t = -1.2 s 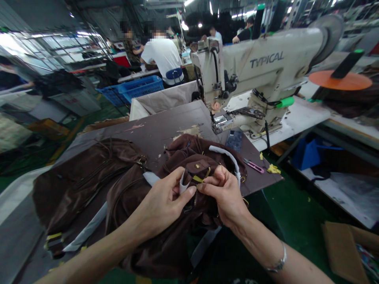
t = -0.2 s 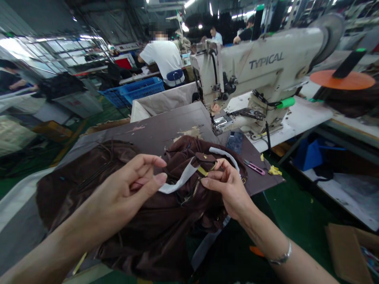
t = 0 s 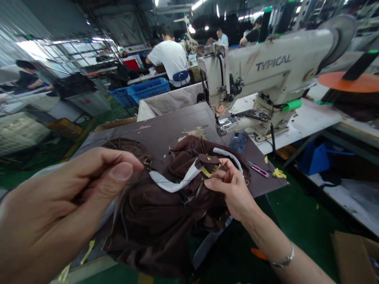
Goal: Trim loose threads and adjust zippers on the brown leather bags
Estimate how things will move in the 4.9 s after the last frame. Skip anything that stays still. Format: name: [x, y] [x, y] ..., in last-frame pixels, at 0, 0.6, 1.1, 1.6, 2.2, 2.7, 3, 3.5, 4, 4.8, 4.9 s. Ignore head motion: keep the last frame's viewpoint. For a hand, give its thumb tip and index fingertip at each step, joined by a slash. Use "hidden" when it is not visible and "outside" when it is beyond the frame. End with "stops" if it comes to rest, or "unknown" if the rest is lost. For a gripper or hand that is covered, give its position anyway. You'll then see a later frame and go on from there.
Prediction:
brown leather bag with white-wrapped handles: [172, 209] [175, 214] [177, 206] [176, 205] [169, 218] stops
right hand: [205, 183]/[215, 165] [213, 175]/[208, 174] [213, 196]/[210, 181] [213, 192]/[211, 175] [211, 266]/[212, 266] [219, 170]/[209, 170] [234, 164]/[232, 174] [228, 161]/[235, 176] [228, 151]/[237, 168] [219, 180]/[226, 186] [220, 181]/[224, 185]

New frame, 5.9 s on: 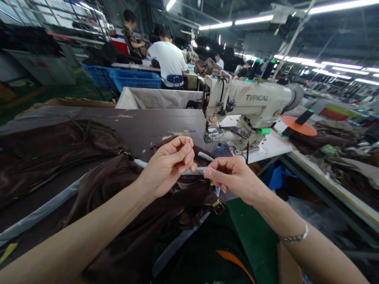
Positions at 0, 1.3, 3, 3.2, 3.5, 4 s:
brown leather bag with white-wrapped handles: [145, 213] [141, 202] [172, 195] stops
pink thread snips: hidden hidden hidden [232, 174] [236, 172] [229, 188]
left hand: [195, 146]/[195, 147] [185, 172]/[186, 172] unknown
right hand: [204, 171]/[208, 179] [199, 195]/[205, 195] [229, 172]/[229, 167] [229, 175]/[228, 171] [235, 170]/[232, 170] [222, 191]/[222, 184]

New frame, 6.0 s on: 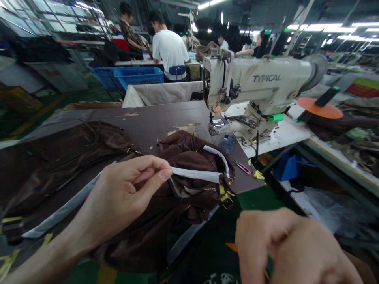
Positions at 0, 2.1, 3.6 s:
left hand: [171, 178]/[169, 171] [187, 190]/[189, 188] [135, 151]/[146, 160]

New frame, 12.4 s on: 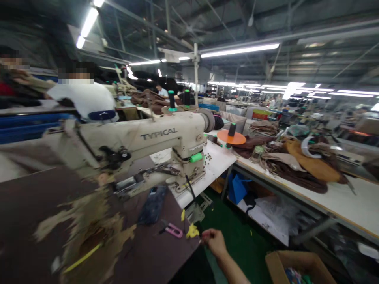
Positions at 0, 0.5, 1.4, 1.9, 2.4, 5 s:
right hand: [204, 233]/[204, 236] [197, 234]/[201, 226] outside outside outside [72, 271]/[113, 241]

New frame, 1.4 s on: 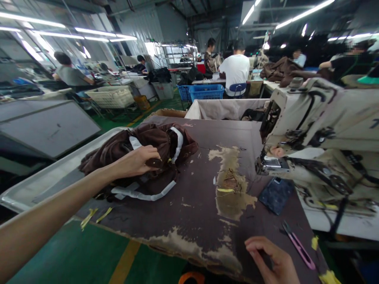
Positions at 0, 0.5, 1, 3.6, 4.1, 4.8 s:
brown leather bag with white-wrapped handles: [118, 158] [119, 150] [192, 172] hidden [238, 231] [231, 248]
left hand: [158, 165]/[158, 163] [162, 134]/[157, 121] [247, 195]/[235, 182] unknown
right hand: [253, 250]/[249, 253] [222, 213]/[216, 210] [215, 199]/[220, 186] [282, 231]/[299, 227] [295, 237]/[296, 227] [306, 251]/[303, 250]

